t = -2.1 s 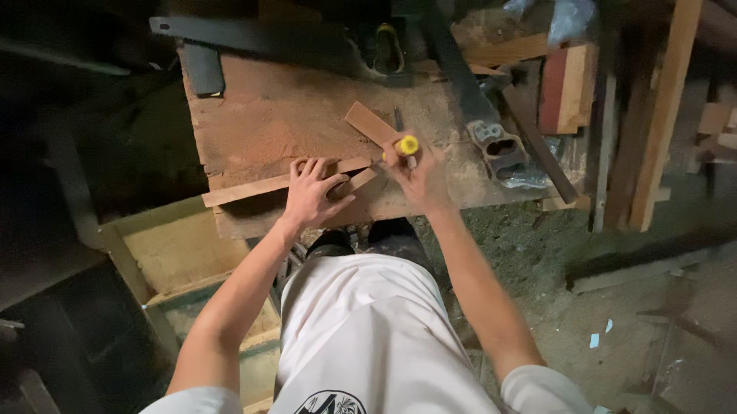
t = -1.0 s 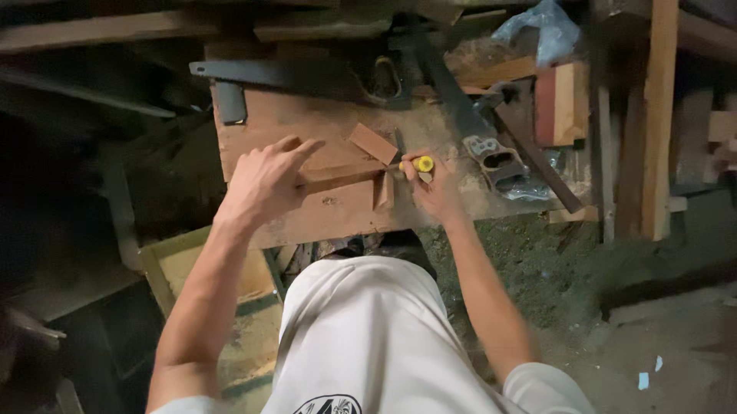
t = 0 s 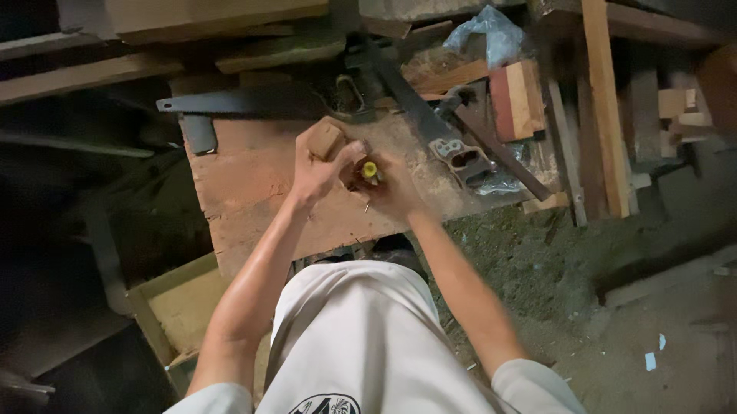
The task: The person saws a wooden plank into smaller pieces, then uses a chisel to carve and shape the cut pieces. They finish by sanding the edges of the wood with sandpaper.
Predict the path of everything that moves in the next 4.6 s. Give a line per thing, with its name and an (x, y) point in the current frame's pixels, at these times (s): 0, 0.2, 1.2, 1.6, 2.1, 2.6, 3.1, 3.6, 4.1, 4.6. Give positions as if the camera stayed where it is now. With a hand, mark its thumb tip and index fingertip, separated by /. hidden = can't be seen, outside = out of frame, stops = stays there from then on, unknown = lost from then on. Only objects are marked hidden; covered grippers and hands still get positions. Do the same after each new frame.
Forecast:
yellow-handled chisel: (368, 173) (365, 174) hidden hidden hidden hidden hidden (349, 170) stops
long wooden plank: (333, 148) (340, 150) (333, 152) (332, 151) (331, 150) (320, 184) (311, 179) (314, 182) (270, 178) (269, 172)
left hand: (367, 146)/(354, 130) (367, 156)/(347, 128) (363, 167)/(354, 145) (364, 168)/(358, 149) (366, 185)/(356, 152) (354, 200)/(330, 172) (344, 201)/(329, 175) (327, 200)/(326, 177) (269, 183)/(253, 174) (264, 176)/(250, 170)
right hand: (352, 188)/(355, 163) (351, 182)/(355, 156) (382, 130)/(389, 161) (383, 118)/(375, 133) (357, 113)/(362, 141) (334, 131)/(330, 153) (322, 133)/(325, 145) (341, 181)/(352, 163) (340, 183)/(350, 164) (341, 182)/(348, 171)

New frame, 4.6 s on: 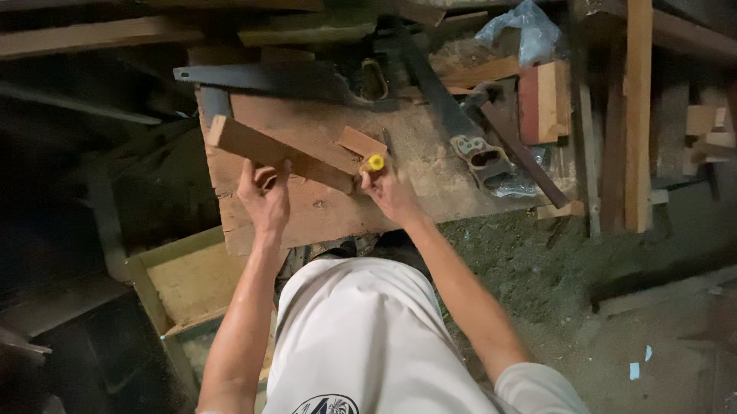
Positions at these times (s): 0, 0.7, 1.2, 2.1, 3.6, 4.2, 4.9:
yellow-handled chisel: (372, 166) (429, 165) (447, 184) (484, 195) (287, 208) (282, 217) (269, 211)
long wooden plank: (283, 155) (293, 142) stops
small wooden block: hidden (393, 184) (407, 181) (448, 179) (197, 207) (212, 201) (217, 202)
left hand: (284, 162)/(270, 154) (322, 178)/(321, 171) (388, 174)/(383, 191) (433, 193)/(406, 179) (218, 199)/(198, 193) (217, 191)/(197, 199) (217, 202)/(198, 203)
right hand: (362, 175)/(369, 164) (423, 171)/(430, 162) (445, 188)/(455, 181) (486, 209)/(496, 202) (296, 219)/(295, 205) (295, 229)/(286, 211) (283, 225)/(270, 205)

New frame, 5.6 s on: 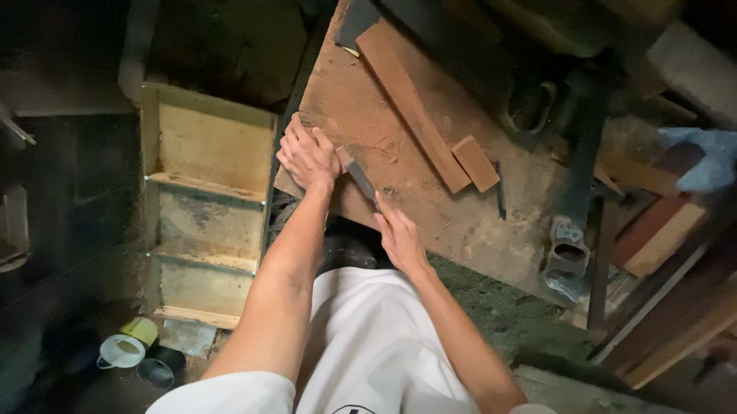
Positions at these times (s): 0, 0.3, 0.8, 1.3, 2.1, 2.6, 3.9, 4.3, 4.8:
yellow-handled chisel: (371, 194) (373, 189) (372, 192) (369, 188) (368, 175) (372, 178) (364, 166) (362, 162) (383, 154)
right hand: (377, 214)/(378, 190) (378, 210)/(380, 185) (374, 210)/(375, 179) (369, 193)/(366, 167) (376, 188)/(371, 165) (376, 189)/(371, 165) (368, 182)/(362, 157) (367, 178)/(360, 153) (377, 162)/(385, 135)

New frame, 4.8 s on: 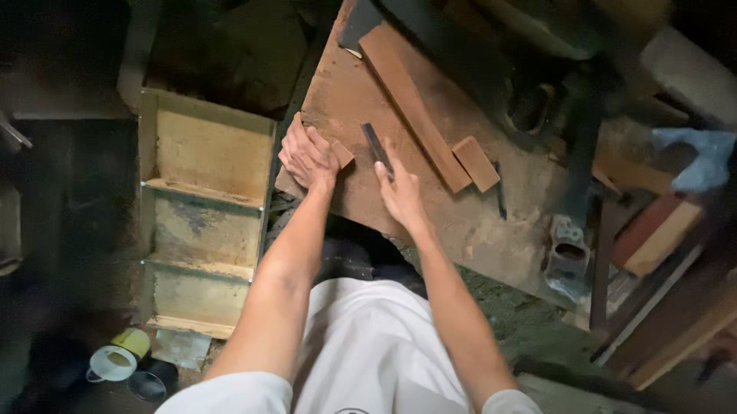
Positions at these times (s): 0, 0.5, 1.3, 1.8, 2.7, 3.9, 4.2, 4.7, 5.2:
yellow-handled chisel: (383, 160) (415, 177) (422, 215) (424, 222) (432, 221) (380, 186) (371, 189) (371, 169) (367, 171)
small wooden block: (339, 153) (357, 166) (392, 175) (392, 174) (373, 172) (361, 156) (363, 155) (361, 150) (361, 149)
left hand: (312, 128)/(297, 114) (367, 178)/(350, 148) (395, 187)/(396, 154) (390, 190)/(392, 156) (366, 188)/(360, 157) (360, 176)/(351, 147) (360, 169)/(351, 147) (359, 169)/(352, 137) (360, 167)/(353, 138)
right hand: (378, 168)/(385, 141) (411, 182)/(417, 167) (418, 225)/(427, 201) (419, 232)/(423, 211) (428, 224)/(436, 201) (378, 208)/(383, 183) (368, 208)/(377, 182) (363, 190)/(372, 164) (363, 188)/(370, 162)

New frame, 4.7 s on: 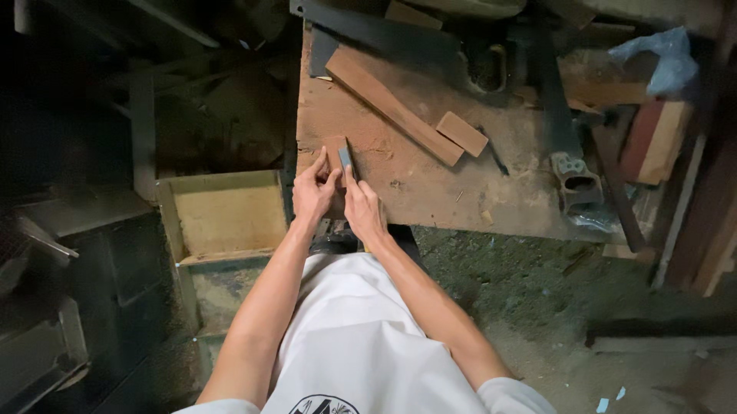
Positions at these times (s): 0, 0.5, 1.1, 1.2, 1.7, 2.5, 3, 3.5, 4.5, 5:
yellow-handled chisel: (349, 170) (346, 173) (347, 163) (350, 163) (352, 169) (396, 179) (405, 183) (416, 157) (359, 126) (362, 124)
small wooden block: (334, 156) (334, 155) (332, 156) (333, 154) (333, 155) (315, 151) (328, 154) (324, 135) (335, 145) (332, 146)
left hand: (338, 173)/(323, 148) (338, 171)/(324, 148) (337, 172)/(324, 152) (336, 171)/(324, 152) (338, 173)/(323, 153) (325, 162)/(308, 139) (318, 140)/(333, 142) (320, 133)/(319, 132) (336, 161)/(333, 138) (332, 161)/(331, 136)
right hand: (348, 191)/(348, 165) (347, 189)/(345, 164) (346, 181)/(346, 154) (350, 186)/(348, 159) (353, 178)/(354, 153) (390, 191)/(396, 156) (409, 206)/(401, 174) (429, 179)/(425, 147) (339, 132)/(351, 114) (342, 132)/(354, 120)

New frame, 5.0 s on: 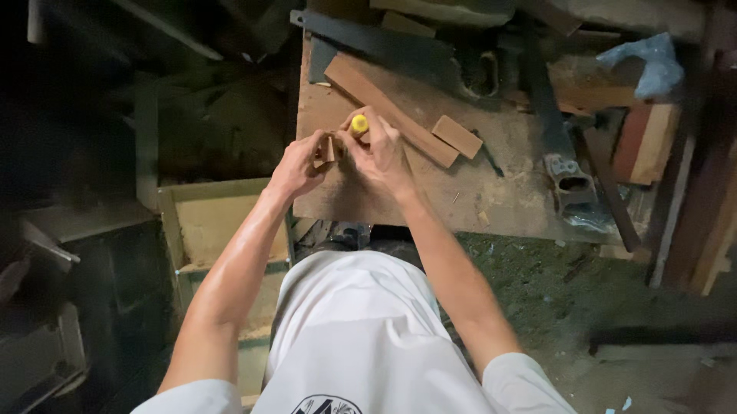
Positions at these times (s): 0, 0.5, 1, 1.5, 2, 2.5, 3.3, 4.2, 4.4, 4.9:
yellow-handled chisel: (358, 127) (359, 131) (358, 126) (362, 136) (363, 133) (360, 134) (362, 131) (352, 120) (351, 106) (334, 121)
left hand: (329, 165)/(329, 140) (325, 166)/(322, 140) (330, 169)/(313, 134) (316, 164)/(316, 138) (326, 163)/(323, 144) (329, 162)/(324, 145) (319, 163)/(323, 139) (319, 166)/(320, 138) (318, 167)/(319, 134) (317, 165)/(318, 140)
right hand: (338, 135)/(350, 123) (341, 128)/(353, 120) (329, 111)/(343, 132) (337, 121)/(347, 146) (340, 121)/(351, 145) (339, 126)/(343, 146) (340, 121)/(352, 142) (335, 113)/(351, 133) (334, 98)/(344, 118) (312, 116)/(330, 128)

